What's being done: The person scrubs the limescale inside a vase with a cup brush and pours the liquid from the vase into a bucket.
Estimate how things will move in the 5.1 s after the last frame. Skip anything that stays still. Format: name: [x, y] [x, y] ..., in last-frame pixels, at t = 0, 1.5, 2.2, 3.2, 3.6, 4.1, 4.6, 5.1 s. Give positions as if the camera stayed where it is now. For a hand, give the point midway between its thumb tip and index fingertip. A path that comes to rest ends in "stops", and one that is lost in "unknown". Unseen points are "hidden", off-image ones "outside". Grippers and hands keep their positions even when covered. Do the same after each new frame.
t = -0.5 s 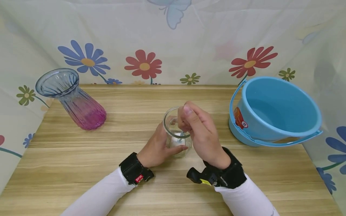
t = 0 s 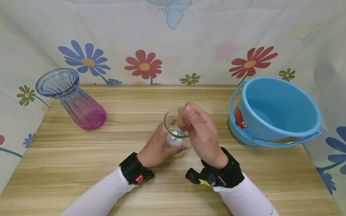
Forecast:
cup brush with white sponge head and light blue handle: [179, 132] [177, 136] [176, 137] [184, 131] [184, 132] [183, 133] [183, 133] [185, 128]
right hand: [191, 117] [187, 119] [182, 121] [190, 112] [185, 113] [183, 115] [184, 114] [192, 107]

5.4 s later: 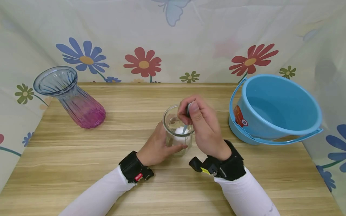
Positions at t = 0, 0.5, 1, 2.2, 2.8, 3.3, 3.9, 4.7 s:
right hand: [187, 109] [182, 112] [183, 114] [198, 113] [190, 113] [186, 115] [188, 115] [197, 118]

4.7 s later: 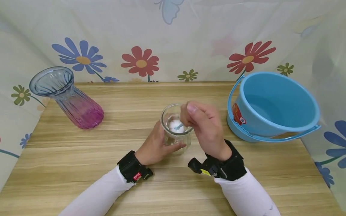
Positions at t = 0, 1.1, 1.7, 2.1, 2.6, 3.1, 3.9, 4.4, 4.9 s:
right hand: [194, 117] [179, 116] [197, 111] [204, 114] [193, 114] [185, 116] [180, 117] [188, 114] [198, 110]

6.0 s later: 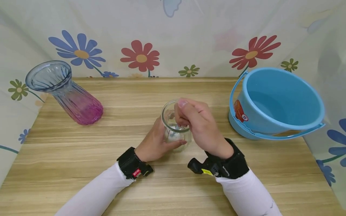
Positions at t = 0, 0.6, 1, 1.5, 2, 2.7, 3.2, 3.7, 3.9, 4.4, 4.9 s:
cup brush with white sponge head and light blue handle: [178, 127] [177, 128] [180, 126] [185, 125] [182, 127] [183, 127] [187, 124] [185, 127] [183, 127] [182, 128] [185, 124]
right hand: [186, 113] [184, 115] [195, 110] [196, 107] [188, 111] [192, 109] [197, 109] [190, 110] [187, 109] [188, 110] [190, 104]

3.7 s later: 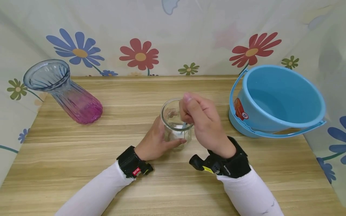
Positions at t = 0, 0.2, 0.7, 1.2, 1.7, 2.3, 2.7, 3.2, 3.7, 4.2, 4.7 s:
right hand: [189, 108] [187, 108] [187, 109] [190, 103] [188, 104] [186, 105] [188, 104] [196, 104] [186, 107] [180, 110] [191, 105]

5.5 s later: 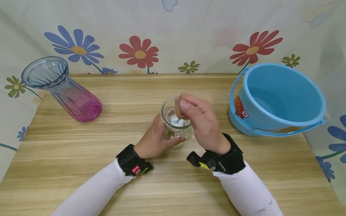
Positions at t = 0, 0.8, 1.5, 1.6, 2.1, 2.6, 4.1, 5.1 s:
cup brush with white sponge head and light blue handle: [179, 119] [177, 122] [181, 119] [182, 119] [186, 116] [194, 115] [253, 108] [222, 100]
right hand: [187, 111] [181, 111] [198, 109] [201, 109] [213, 106] [235, 109] [341, 129] [237, 102]

